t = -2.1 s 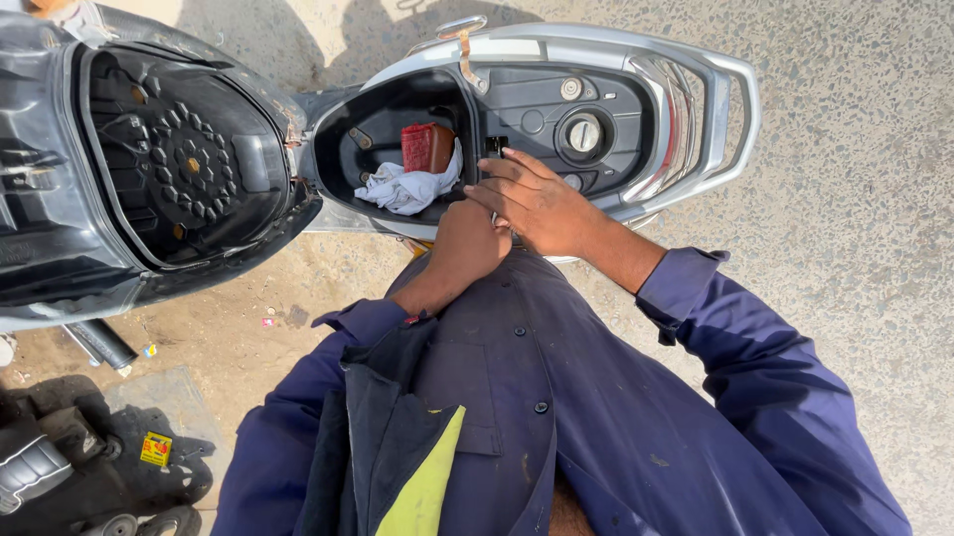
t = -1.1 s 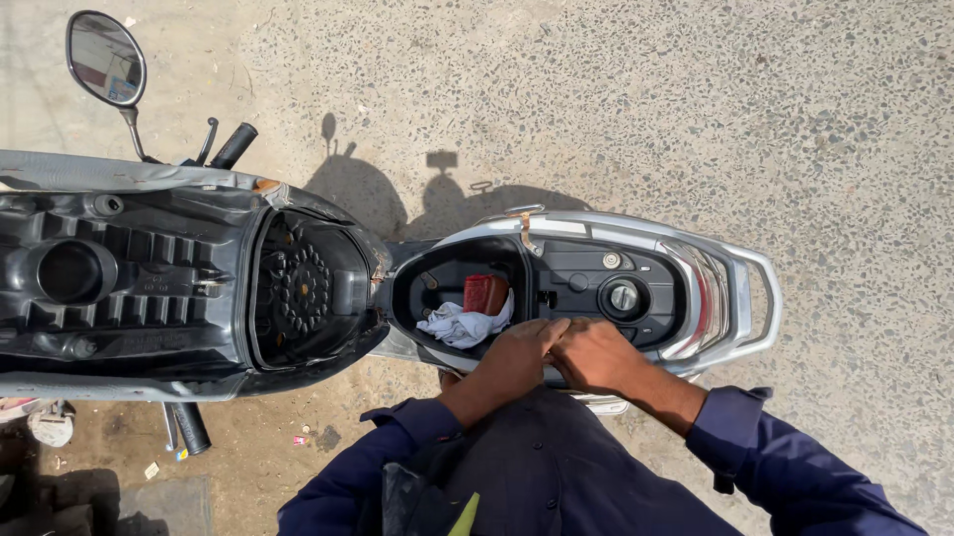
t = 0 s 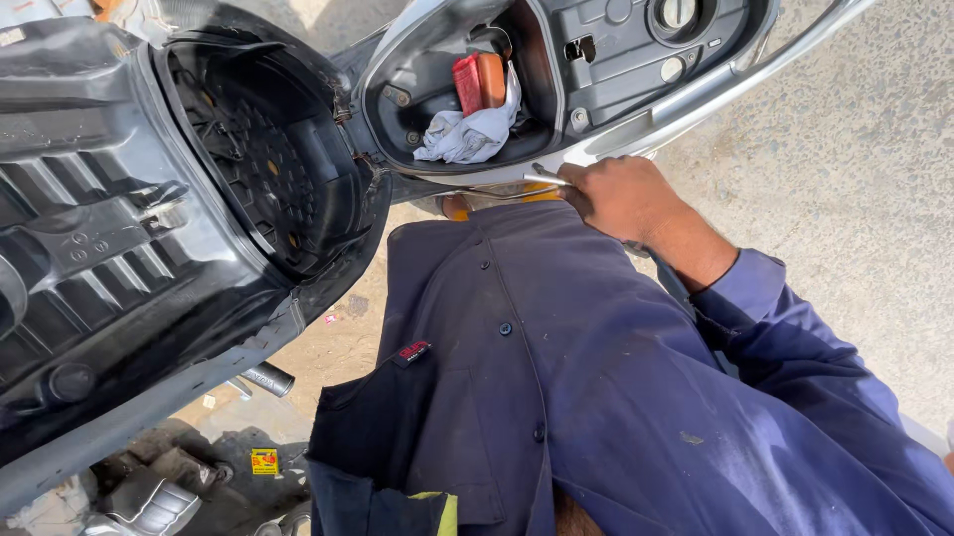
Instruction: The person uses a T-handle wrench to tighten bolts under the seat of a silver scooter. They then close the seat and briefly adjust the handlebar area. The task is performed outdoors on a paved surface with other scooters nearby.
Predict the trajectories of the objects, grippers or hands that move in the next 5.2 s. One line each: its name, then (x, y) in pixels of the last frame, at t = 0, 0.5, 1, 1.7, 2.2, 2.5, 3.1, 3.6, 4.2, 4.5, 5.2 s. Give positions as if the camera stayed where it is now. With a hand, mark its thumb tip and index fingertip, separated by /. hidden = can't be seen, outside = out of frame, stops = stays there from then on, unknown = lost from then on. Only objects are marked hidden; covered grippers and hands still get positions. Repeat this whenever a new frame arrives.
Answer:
metal T-handle wrench: (546, 182) (597, 218) (642, 283) (641, 192) (574, 213) (538, 225) (426, 437) (447, 514) outside outside hidden
grey and black hinged scooter seat: (127, 231) (173, 150) (575, 28) (563, 36) (523, 41) stops
left hand: (208, 239)/(163, 213) (217, 60)/(197, 46) (746, 25)/outside (563, 135)/(569, 90) (467, 383)/(464, 381) (518, 404)/(513, 395) (570, 500)/(571, 492) (580, 465)/(579, 454) outside/(586, 532) outside outside
right hand: (567, 198)/(573, 180) (603, 237)/(606, 232) (637, 289)/(635, 288) (651, 202)/(654, 200) (589, 221)/(577, 207) (568, 245)/(569, 225) (454, 436)/(443, 421) (464, 521)/(456, 507) outside outside (379, 533)/(382, 515)

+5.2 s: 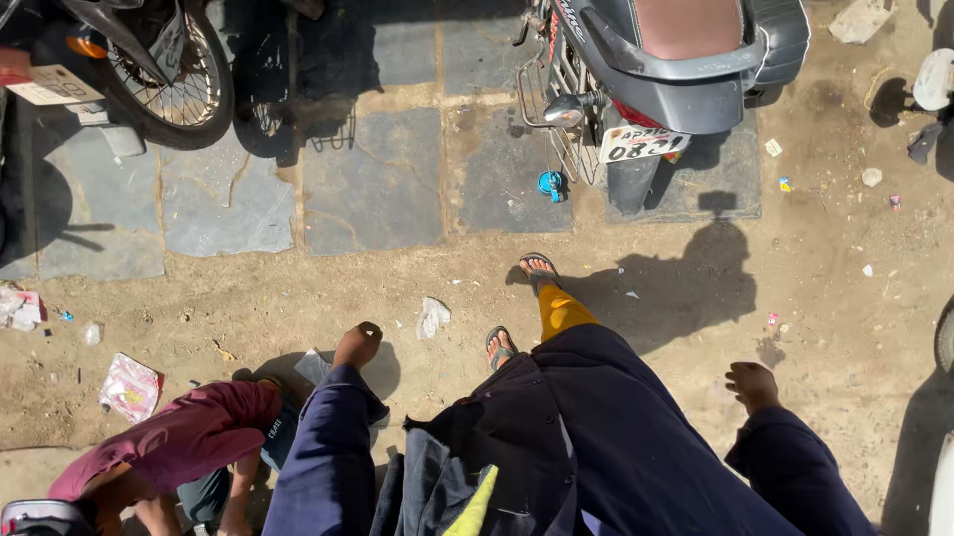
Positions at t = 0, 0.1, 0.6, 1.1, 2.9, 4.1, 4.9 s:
left hand: (386, 325)/(384, 323) (388, 298)/(386, 297) (630, 421)/(620, 415) (922, 459)/(909, 455) outside outside outside
right hand: (725, 354)/(722, 356) (756, 435)/(752, 436) outside outside outside outside outside

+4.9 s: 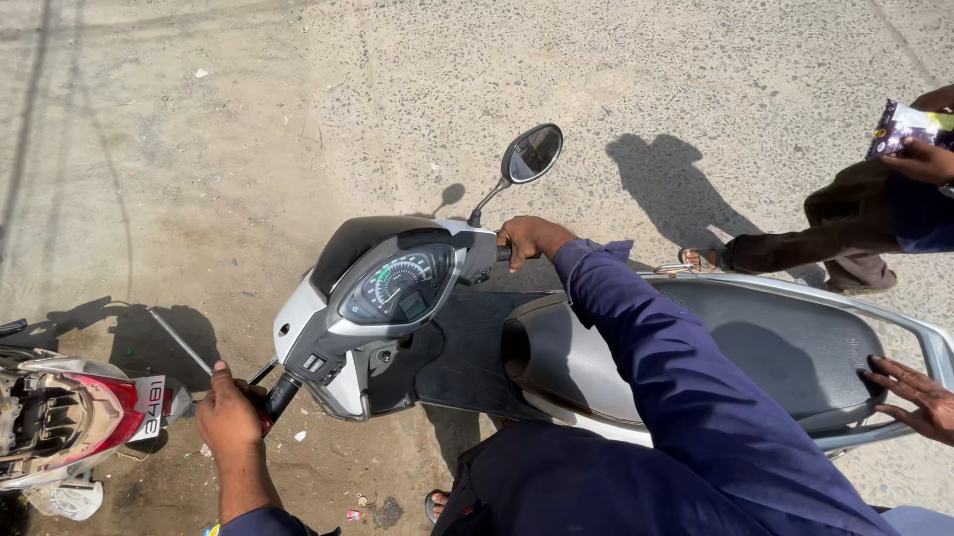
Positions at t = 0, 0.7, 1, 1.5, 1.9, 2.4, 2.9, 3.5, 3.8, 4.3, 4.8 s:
red-handled screwdriver: (204, 366) (203, 368) (196, 373) (202, 371) (286, 390) (305, 402) (306, 401) (213, 379) (240, 366) stops
scooter handlebar with speedometer: (391, 290) (391, 294) (397, 298) (408, 294) (414, 285) (416, 285) (412, 285) stops
left hand: (215, 364)/(250, 388) (214, 369)/(253, 396) (222, 372)/(254, 397) (233, 367)/(257, 392) (303, 378)/(279, 392) (327, 393)/(293, 393) (327, 393)/(290, 395) (270, 373)/(259, 379) (275, 379)/(262, 386) (277, 376)/(258, 380) (278, 378)/(264, 388)

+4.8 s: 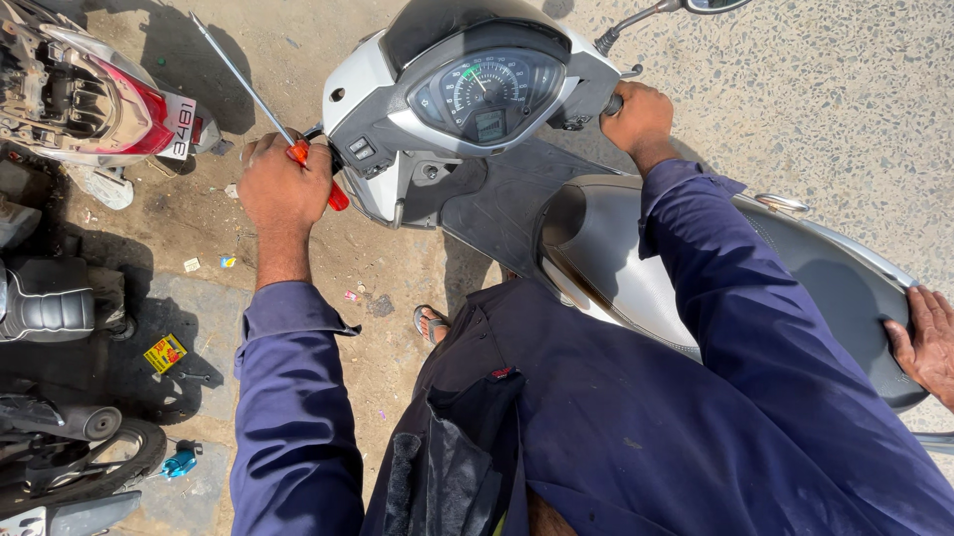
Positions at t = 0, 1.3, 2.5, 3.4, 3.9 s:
red-handled screwdriver: (271, 116) (269, 121) (247, 153) (261, 131) (289, 114)
scooter handlebar with speedometer: (480, 92) (475, 97) (447, 111) (476, 91) (492, 103)
left hand: (314, 149)/(296, 154) (313, 154)/(297, 155) (271, 167)/(280, 170) (275, 136)/(267, 135) (302, 110)/(291, 111)

